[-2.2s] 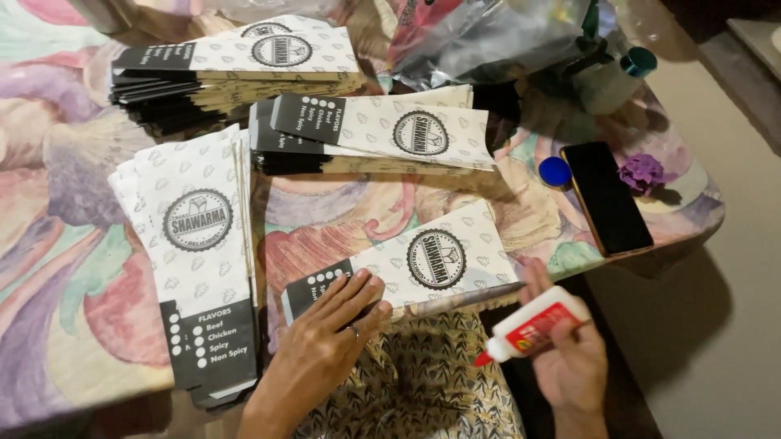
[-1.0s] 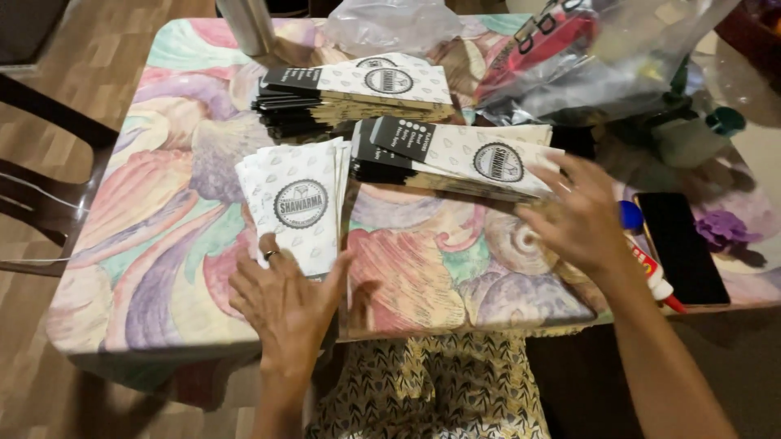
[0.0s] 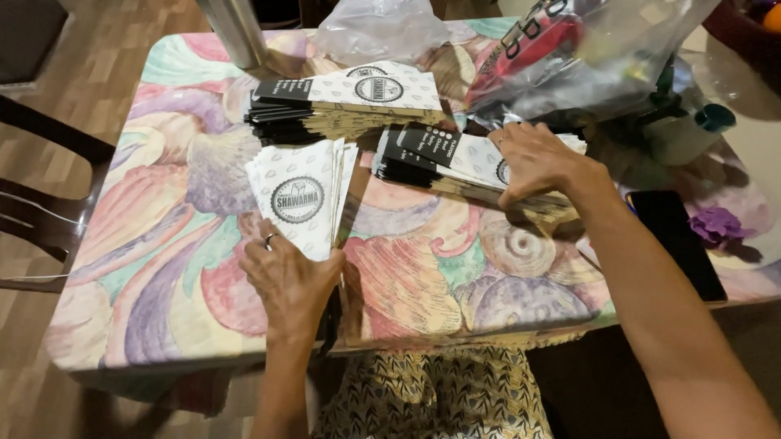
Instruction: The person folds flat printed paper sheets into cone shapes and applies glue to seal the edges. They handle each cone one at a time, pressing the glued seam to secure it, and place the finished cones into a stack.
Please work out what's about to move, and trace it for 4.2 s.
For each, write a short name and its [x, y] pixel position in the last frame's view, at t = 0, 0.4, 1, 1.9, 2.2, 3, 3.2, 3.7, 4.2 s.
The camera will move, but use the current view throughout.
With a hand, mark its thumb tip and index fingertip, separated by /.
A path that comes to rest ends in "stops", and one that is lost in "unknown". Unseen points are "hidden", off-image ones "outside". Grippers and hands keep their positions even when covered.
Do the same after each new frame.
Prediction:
printed shawarma paper cone: [482, 159] [483, 160] [492, 257] [482, 284] [483, 282] [483, 281] [482, 282] [480, 283] [476, 283]
left hand: [330, 257]/[265, 225] [355, 259]/[297, 215] [412, 306]/[406, 291] [417, 332]/[434, 311] [410, 334]/[434, 310] [426, 333]/[436, 313] [423, 337]/[436, 313] [427, 349]/[452, 312] [472, 322]/[461, 298]
right hand: [502, 214]/[494, 147] [498, 216]/[491, 154] [532, 282]/[518, 273] [553, 324]/[548, 312] [556, 325]/[550, 311] [554, 322]/[549, 311] [553, 321]/[548, 310] [517, 321]/[535, 304] [521, 315]/[508, 248]

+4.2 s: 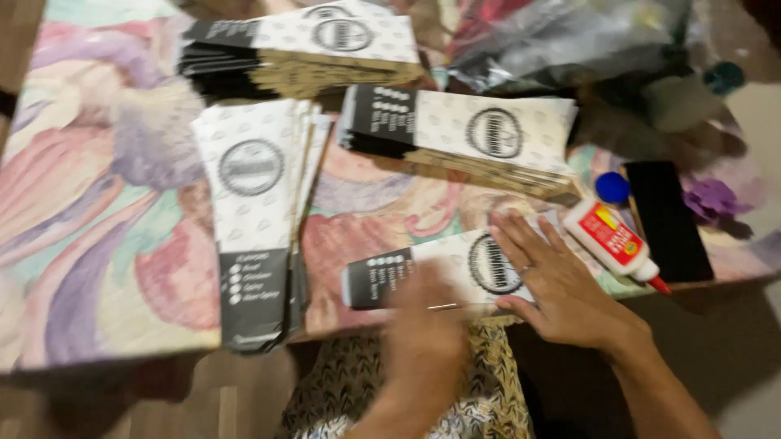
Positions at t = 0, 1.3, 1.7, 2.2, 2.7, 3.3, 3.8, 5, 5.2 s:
white glue bottle with red nozzle: [613, 240] [613, 240] [613, 240] [607, 236] [714, 258] [634, 273] [636, 268] [474, 343] [590, 314]
left hand: [449, 308]/[438, 283] [392, 326]/[397, 275] [391, 322]/[402, 276] [359, 327]/[401, 288] [383, 313]/[388, 297] [374, 295]/[378, 283] [377, 277]/[367, 285] [379, 332]/[402, 305] [380, 334]/[403, 308]
right hand: [501, 299]/[491, 228] [497, 306]/[491, 232] [558, 297]/[535, 251] [604, 255]/[635, 209] [698, 271]/[727, 250] [625, 285]/[659, 271] [624, 274]/[665, 266] [485, 346]/[469, 292] [585, 315]/[591, 267]

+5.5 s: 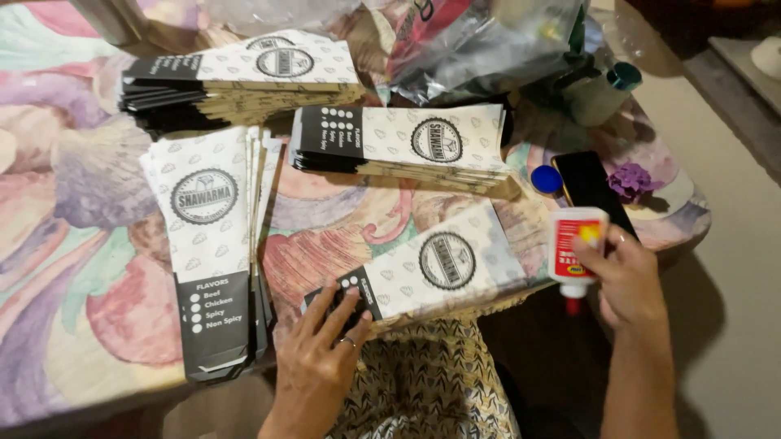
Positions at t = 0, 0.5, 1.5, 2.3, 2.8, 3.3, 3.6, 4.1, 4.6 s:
white glue bottle with red nozzle: [578, 250] [568, 235] [568, 235] [587, 249] [568, 252] [541, 256] [444, 281] [439, 304] [531, 295]
printed shawarma paper cone: [415, 271] [246, 231] [206, 258] stops
printed shawarma paper cone: [404, 137] [404, 137] [408, 264] [413, 266] [415, 261] [415, 251] [416, 246] [420, 253] [410, 264]
left hand: [360, 342]/[369, 319] [196, 314]/[174, 305] [346, 320]/[370, 288] [339, 286]/[349, 270] [352, 275]/[347, 277] [345, 258]/[346, 272] [339, 257]/[341, 278] [349, 298]/[357, 283] [332, 340]/[380, 297]
right hand: [575, 246]/[580, 235] [471, 172]/[462, 146] [491, 289]/[484, 277] [582, 273]/[606, 247] [556, 265]/[581, 245] [531, 268]/[559, 249] [442, 302]/[457, 274] [448, 326]/[446, 282] [535, 300]/[529, 260]

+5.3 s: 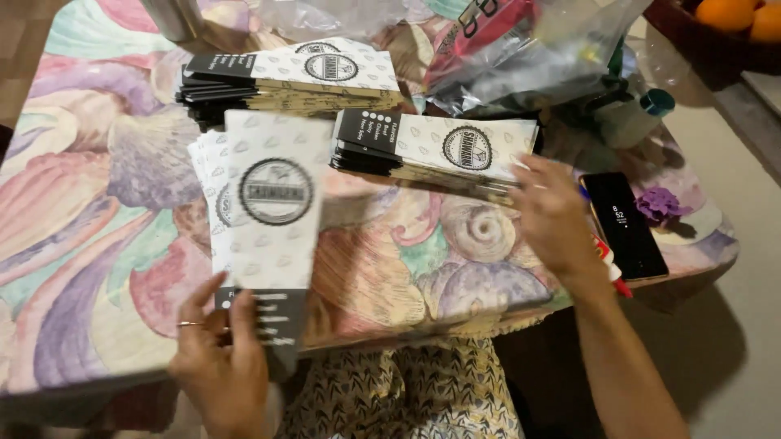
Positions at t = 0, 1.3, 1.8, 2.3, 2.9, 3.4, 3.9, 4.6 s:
white glue bottle with red nozzle: [605, 256] [577, 242] [641, 249] [570, 265] [572, 264] [403, 296] [569, 244] [562, 247]
printed shawarma paper cone: [439, 141] [433, 266] [442, 260] [444, 256] [439, 248] [443, 244] [438, 260] [438, 263]
left hand: [248, 295]/[224, 276] [365, 317]/[386, 288] [370, 283]/[381, 273] [376, 266]/[372, 267] [373, 256]/[369, 270] [346, 268]/[363, 266] [390, 316]/[403, 285] [397, 319]/[399, 297]
right hand: [514, 191]/[511, 173] [569, 263]/[597, 220] [614, 265]/[635, 243] [561, 278]/[583, 262] [561, 272]/[591, 264] [408, 316]/[414, 288] [574, 239]/[589, 218] [497, 301]/[488, 285]

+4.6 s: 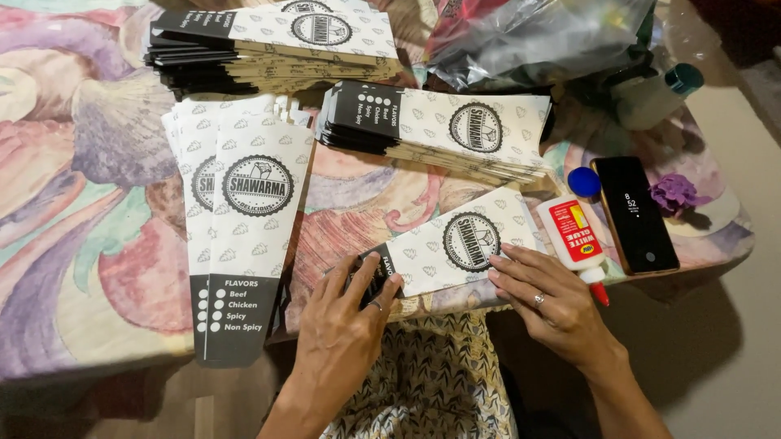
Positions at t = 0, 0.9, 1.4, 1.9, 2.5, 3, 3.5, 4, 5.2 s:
printed shawarma paper cone: [436, 251] [422, 257] [421, 256] [422, 257] [421, 256] [428, 255] [431, 252] [434, 255] [229, 227]
printed shawarma paper cone: [441, 121] [441, 121] [441, 121] [441, 121] [441, 121] [441, 121] [441, 121] [441, 121] [435, 216]
left hand: [390, 309]/[393, 286] [403, 338]/[406, 284] [406, 334]/[408, 284] [393, 309]/[398, 291] [396, 301]/[396, 290] [420, 291]/[425, 263] [377, 283]/[332, 243] [435, 323]/[405, 266] [199, 252]/[169, 247]
right hand: [497, 293]/[489, 277] [489, 300]/[485, 276] [448, 287]/[444, 262] [451, 291]/[442, 263] [450, 290]/[442, 258] [462, 286]/[461, 211] [468, 273]/[477, 200] [475, 277]/[472, 212] [479, 230]/[462, 224]

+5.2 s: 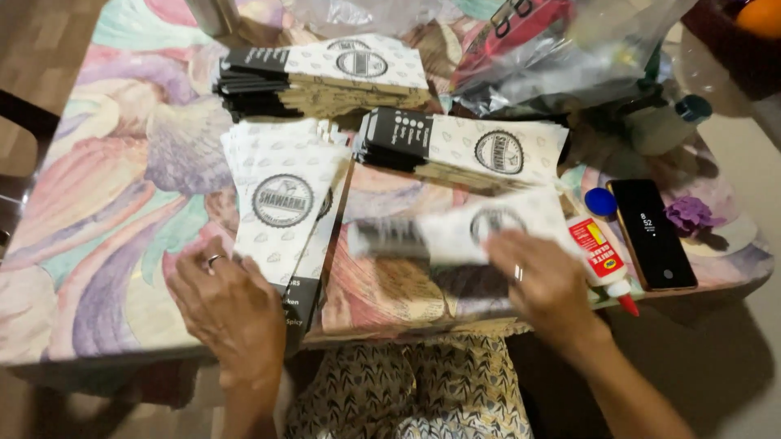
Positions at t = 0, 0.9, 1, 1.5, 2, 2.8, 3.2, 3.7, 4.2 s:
white glue bottle with red nozzle: [599, 254] [596, 264] [627, 262] [607, 288] [606, 290] [487, 271] [588, 246] stops
printed shawarma paper cone: [273, 238] [290, 243] stops
printed shawarma paper cone: [464, 232] [460, 267] [461, 265] [472, 260] [467, 256] [457, 244] [460, 271] [461, 268] [462, 264]
left hand: [248, 259]/[222, 253] [399, 319]/[416, 295] [396, 316]/[415, 291] [396, 267]/[398, 262] [400, 253]/[400, 261] [385, 265]/[401, 266] [401, 326]/[422, 294] [391, 320]/[418, 296] [375, 320]/[423, 287]
right hand: [503, 247]/[487, 241] [590, 281]/[610, 256] [610, 281]/[625, 260] [599, 302]/[628, 278] [598, 302]/[634, 280] [498, 286]/[516, 268] [597, 241]/[613, 219] [535, 307]/[530, 298] [537, 309]/[530, 294]

